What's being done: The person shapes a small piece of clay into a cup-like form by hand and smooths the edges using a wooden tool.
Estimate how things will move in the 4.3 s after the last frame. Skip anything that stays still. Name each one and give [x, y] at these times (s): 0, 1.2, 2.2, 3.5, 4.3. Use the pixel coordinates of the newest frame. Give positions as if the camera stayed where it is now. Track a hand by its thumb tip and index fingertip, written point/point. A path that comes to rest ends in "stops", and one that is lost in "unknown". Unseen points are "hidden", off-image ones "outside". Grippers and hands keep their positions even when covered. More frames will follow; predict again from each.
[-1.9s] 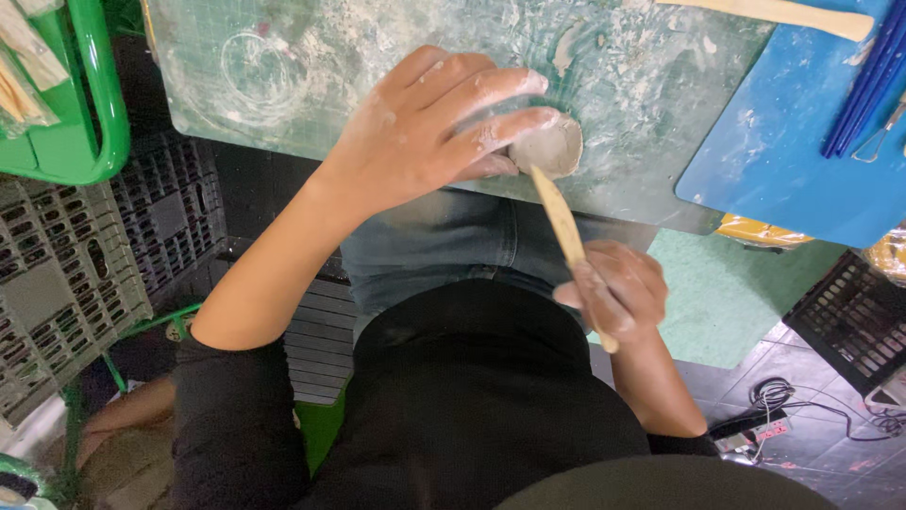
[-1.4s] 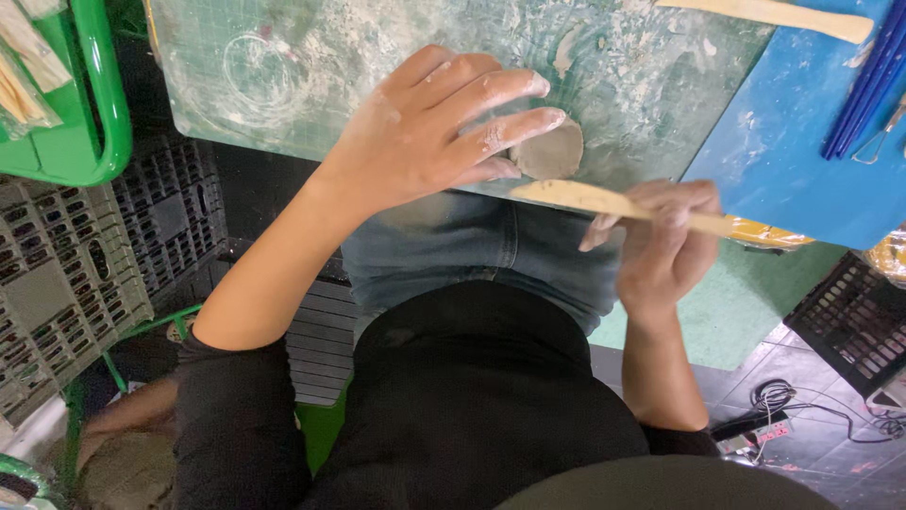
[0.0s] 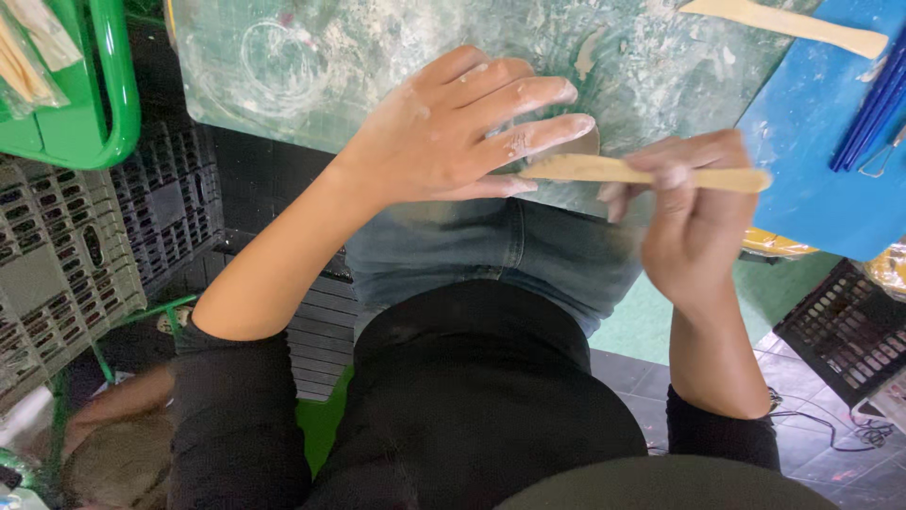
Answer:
wooden modeling knife: [644, 173] [575, 247] [612, 260] [770, 159] [622, 237]
left hand: [510, 190]/[579, 124] [524, 180]/[580, 111] [519, 187]/[579, 113] [587, 189]/[624, 91] [564, 196]/[614, 85]
right hand: [687, 156]/[669, 162] [577, 274]/[601, 253] [578, 302]/[613, 264] [821, 145]/[765, 145] [605, 259]/[630, 257]

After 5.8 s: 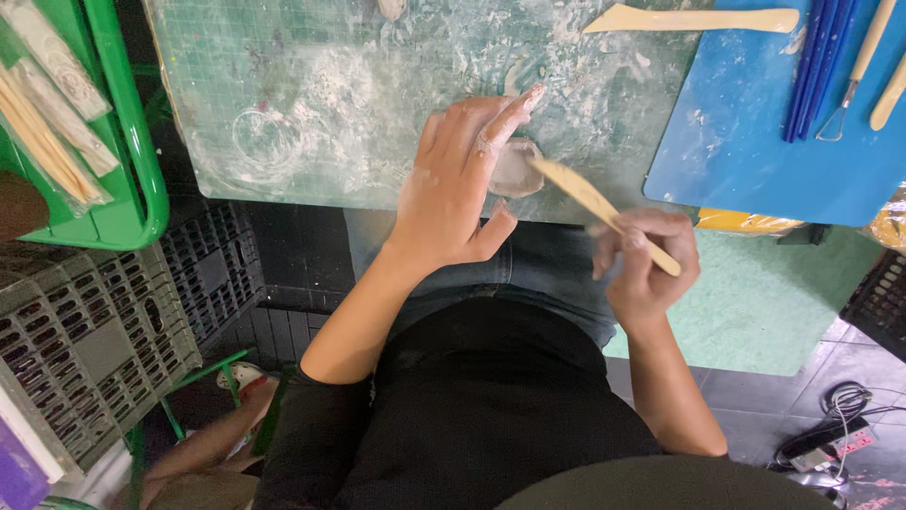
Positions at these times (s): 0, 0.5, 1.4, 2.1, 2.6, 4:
wooden modeling knife: [606, 214] [624, 239] [615, 232] [606, 248] [595, 233] [683, 170]
left hand: [513, 204]/[518, 106] [510, 205]/[532, 113] [515, 219]/[552, 164] [509, 241]/[552, 179] [514, 233]/[557, 163] [516, 174]/[533, 160]
right hand: [642, 230]/[637, 224] [654, 254]/[646, 242] [659, 244]/[640, 238] [648, 229]/[622, 237] [651, 212]/[625, 225] [763, 146]/[717, 163]

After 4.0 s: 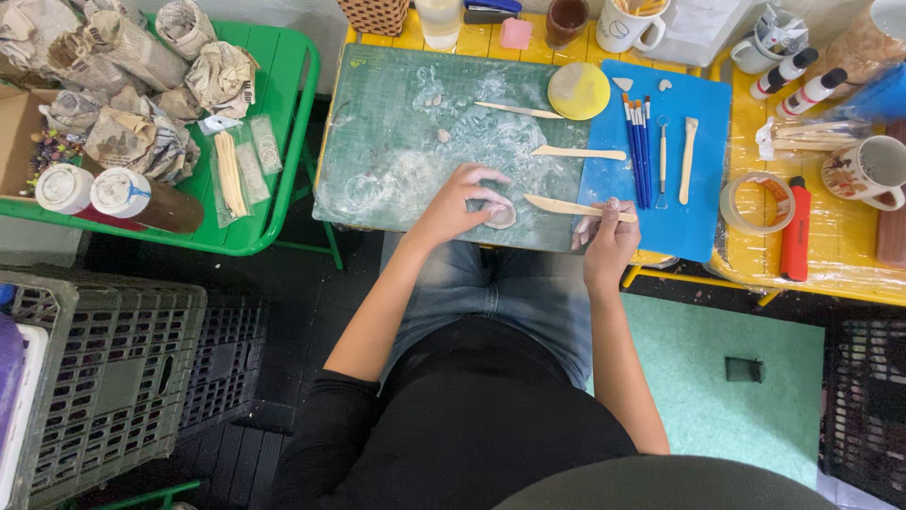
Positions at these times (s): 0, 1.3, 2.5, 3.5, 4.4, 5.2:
wooden modeling knife: [580, 210] [574, 217] [567, 208] [549, 177] [549, 177] [546, 198]
left hand: [501, 212]/[509, 205] [492, 220]/[499, 209] [482, 235]/[485, 209] [478, 248]/[477, 216] [493, 250]/[484, 197] [502, 250]/[501, 180]
right hand: [613, 200]/[599, 214] [607, 212]/[595, 224] [599, 199]/[584, 208] [494, 243]/[497, 217] [505, 241]/[506, 209] [564, 222]/[563, 195]

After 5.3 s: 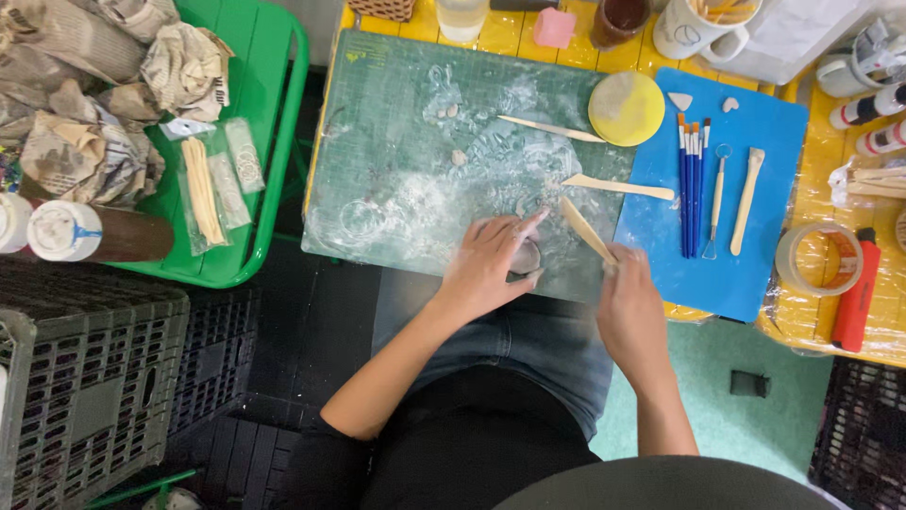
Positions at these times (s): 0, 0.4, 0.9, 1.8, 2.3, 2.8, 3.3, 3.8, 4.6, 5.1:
small gray clay cup: [522, 258] [522, 258] [522, 258] [522, 258] [522, 258] [522, 258] [522, 258] [522, 258] [549, 249] [558, 233]
wooden modeling knife: [599, 246] [599, 266] [576, 259] [563, 266] [589, 244] [574, 238] [613, 257] [572, 230] [593, 248] [600, 248]
left hand: [539, 278]/[543, 208] [546, 257]/[544, 193] [540, 272]/[545, 195] [528, 262]/[539, 186] [535, 265]/[540, 188] [524, 260]/[533, 181] [515, 251]/[528, 187] [514, 237]/[523, 191] [544, 244]/[541, 200] [535, 226]/[554, 197]
right hand: [609, 269]/[608, 243] [608, 278]/[599, 254] [581, 283]/[573, 254] [562, 283]/[553, 254] [595, 262]/[584, 239] [576, 257]/[563, 243] [617, 273]/[601, 255] [571, 250]/[549, 233] [593, 262]/[593, 248] [600, 266]/[599, 260]

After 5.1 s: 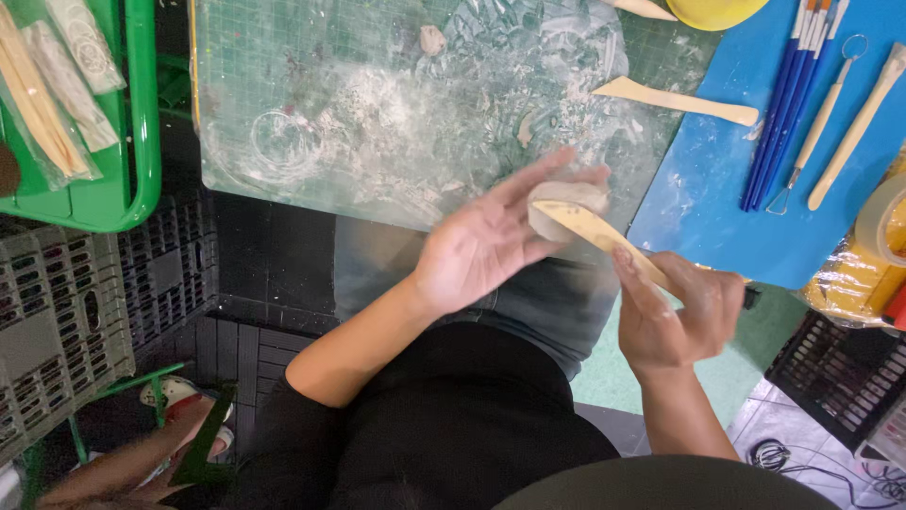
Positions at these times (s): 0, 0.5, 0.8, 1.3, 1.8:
small gray clay cup: [566, 210] [574, 230] [572, 241] [572, 251] [573, 256]
wooden modeling knife: [627, 252] [646, 260] [639, 276] [646, 289] [679, 261]
left hand: [527, 223]/[568, 158] [552, 231]/[582, 188] [554, 228]/[584, 197] [565, 278]/[592, 214] [566, 281]/[594, 217]
right hand: [622, 251]/[621, 257] [634, 262]/[644, 267] [629, 278]/[635, 281] [636, 307]/[661, 299] [704, 252]/[714, 260]

